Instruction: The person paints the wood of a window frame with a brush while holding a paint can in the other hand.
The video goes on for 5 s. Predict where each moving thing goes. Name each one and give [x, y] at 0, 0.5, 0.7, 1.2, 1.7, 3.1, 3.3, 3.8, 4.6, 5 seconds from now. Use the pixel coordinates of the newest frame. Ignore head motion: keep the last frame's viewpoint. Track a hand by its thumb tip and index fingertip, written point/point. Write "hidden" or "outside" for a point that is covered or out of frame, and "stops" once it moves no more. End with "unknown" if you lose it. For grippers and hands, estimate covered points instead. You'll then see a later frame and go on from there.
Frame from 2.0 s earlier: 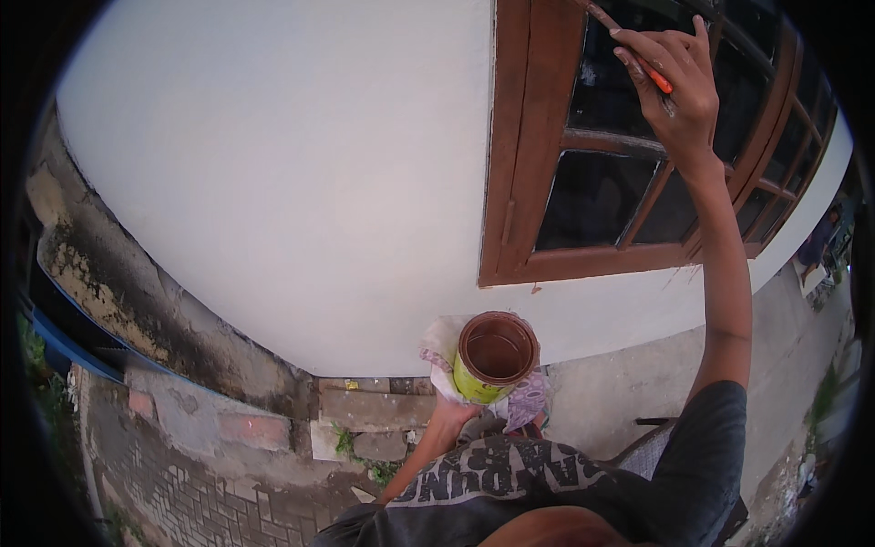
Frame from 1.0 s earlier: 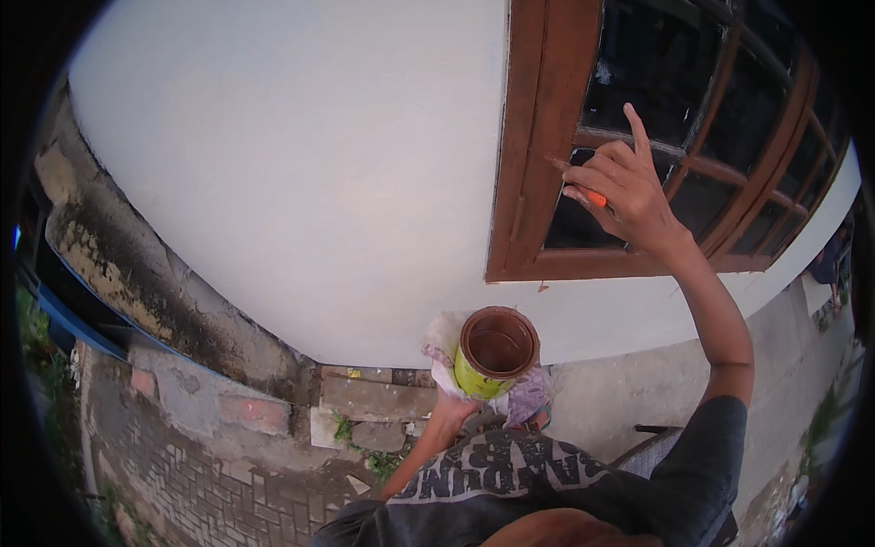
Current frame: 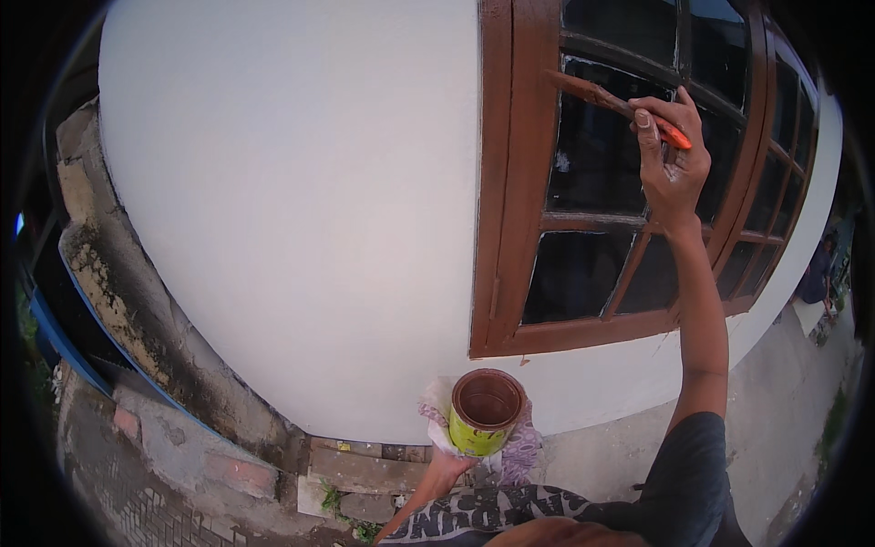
orange-handled paintbrush: [618, 105] [570, 370] [546, 399] [553, 352] [503, 369] [574, 318] [571, 307] [583, 315] hidden outside
lime-green paint can: [485, 412] [480, 392] [489, 398] [500, 394] hidden [479, 371] [476, 359] [477, 363] [494, 370] [497, 375]
purple and white patterned rag: [515, 449] [520, 432] [527, 442] [533, 442] hidden [527, 432] [527, 429] [533, 434] stops
left hand: [442, 411]/[473, 402] [443, 397]/[476, 383] [447, 399]/[482, 385] [448, 403]/[486, 395] unknown
right hand: [636, 113]/[636, 103] [599, 368]/[587, 351] [576, 407]/[559, 381] [581, 351]/[574, 329] [509, 370]/[511, 356] [628, 270]/[609, 284] [635, 252]/[611, 269] [664, 264]/[632, 277] unknown

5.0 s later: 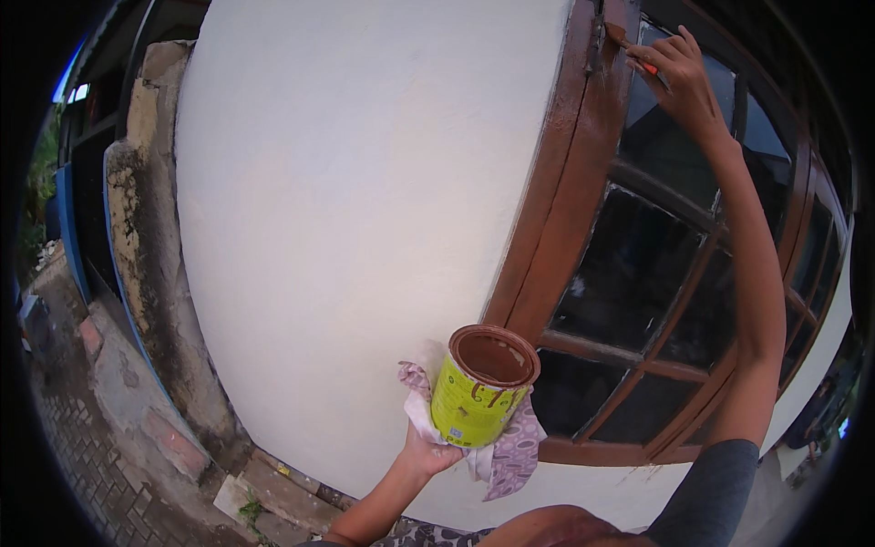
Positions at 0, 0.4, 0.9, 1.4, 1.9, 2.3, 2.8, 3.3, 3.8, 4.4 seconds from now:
orange-handled paintbrush: [633, 53] [648, 36] [668, 13] [621, 99] [631, 59] [645, 1] outside outside outside hidden
right hand: [636, 59]/[631, 46] outside [660, 9]/outside [633, 112]/[622, 95] [644, 59]/[636, 43] [641, 2]/outside outside outside outside outside

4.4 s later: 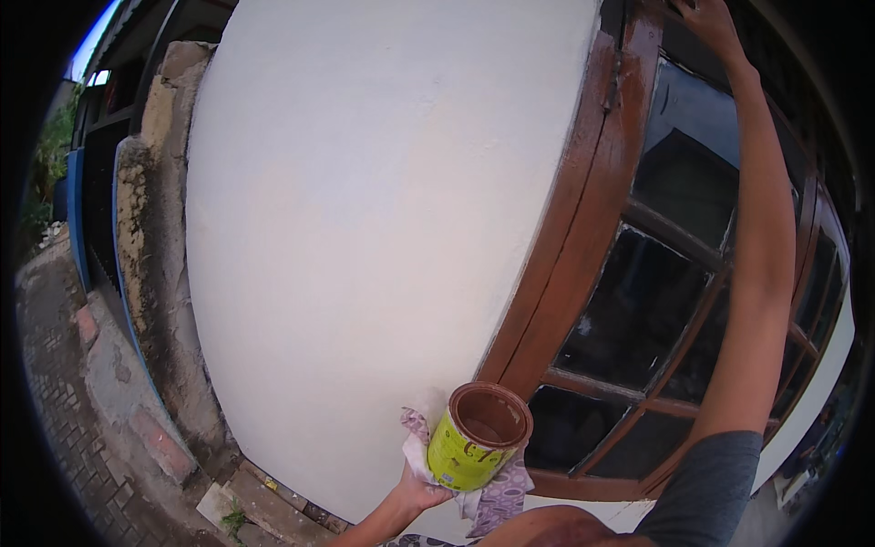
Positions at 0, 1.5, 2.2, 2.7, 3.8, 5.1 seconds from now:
orange-handled paintbrush: hidden [658, 17] outside outside outside [627, 37]
lime-green paint can: [477, 436] [482, 439] [486, 444] [490, 444] [487, 444] [495, 455]
purple and white patterned rag: [496, 494] [497, 497] [496, 503] [498, 505] [492, 504] [496, 513]
left hand: [425, 426]/[468, 427] [435, 442]/[476, 432] [432, 431]/[473, 437] [441, 439]/[471, 438] [434, 442]/[475, 441] [450, 468]/[471, 448]
right hand: outside [668, 5]/[669, 4] outside outside outside [632, 34]/[630, 21]

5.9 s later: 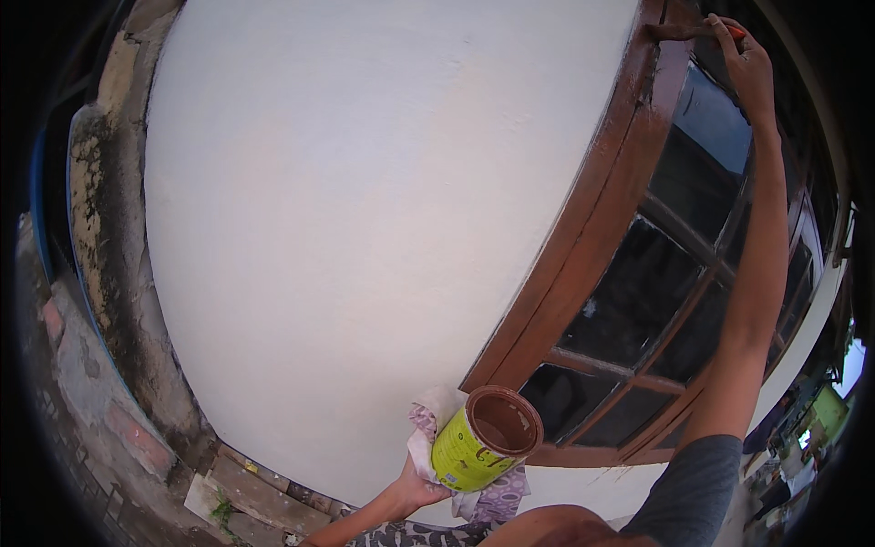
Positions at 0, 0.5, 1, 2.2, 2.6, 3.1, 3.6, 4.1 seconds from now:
orange-handled paintbrush: [694, 31] [705, 31] [681, 74] [694, 117] [688, 80] [694, 71] [688, 104] [691, 106]
left hand: [429, 428]/[465, 429] [428, 426]/[468, 430] [455, 475]/[455, 438] [438, 454]/[455, 441] [424, 437]/[460, 435] [466, 497]/[445, 436] [456, 472]/[455, 436] [464, 492]/[452, 436]
right hand: [710, 21]/[707, 13] [717, 17]/[718, 18] [705, 48]/[707, 48] [719, 110]/[712, 101] [710, 85]/[707, 67] [712, 69]/[708, 60] [712, 89]/[705, 90] [719, 102]/[711, 97]

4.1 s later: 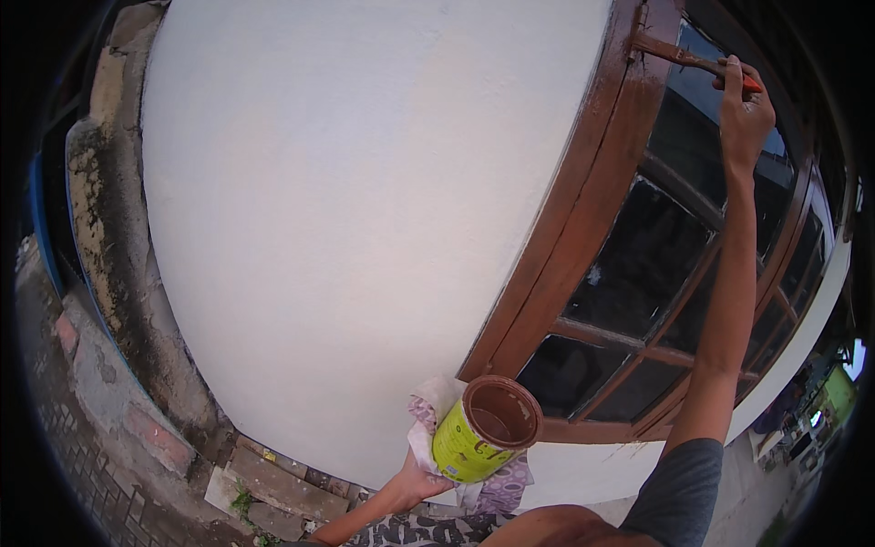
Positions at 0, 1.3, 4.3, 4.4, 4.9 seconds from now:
orange-handled paintbrush: [699, 63] [707, 51] [540, 454] [522, 489] [517, 520]
lime-green paint can: [485, 428] [484, 429] [424, 497] [431, 505] hidden
purple and white patterned rag: [496, 487] [495, 487] [413, 460] [431, 465] hidden
left hand: [469, 480]/[459, 421] [468, 479]/[455, 418] [393, 472]/[420, 468] [407, 480]/[434, 477] unknown
right hand: [729, 58]/[720, 54] [737, 48]/[730, 47] [550, 464]/[548, 449] [539, 500]/[533, 485] [517, 530]/[521, 516]

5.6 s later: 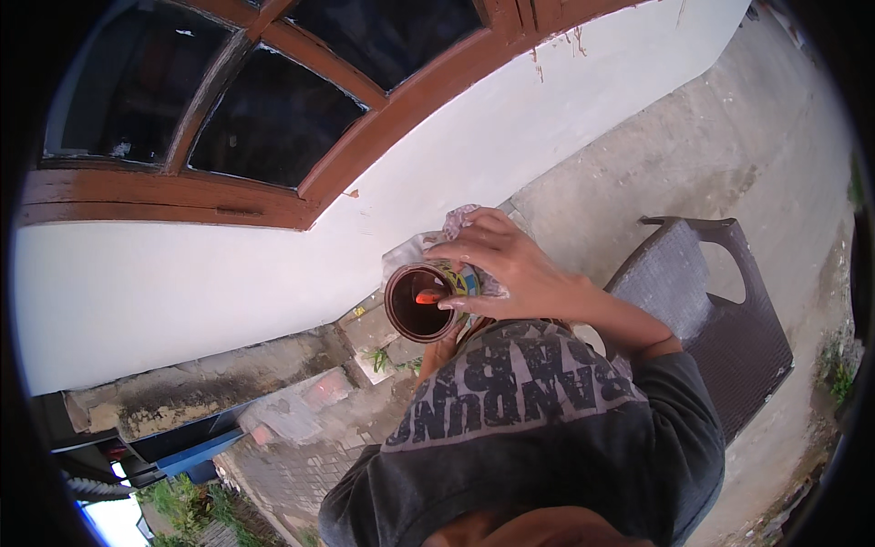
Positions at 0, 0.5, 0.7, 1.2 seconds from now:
right hand: [453, 287]/[445, 265] [574, 264]/[579, 235] [574, 287]/[578, 284] [581, 283]/[584, 276]

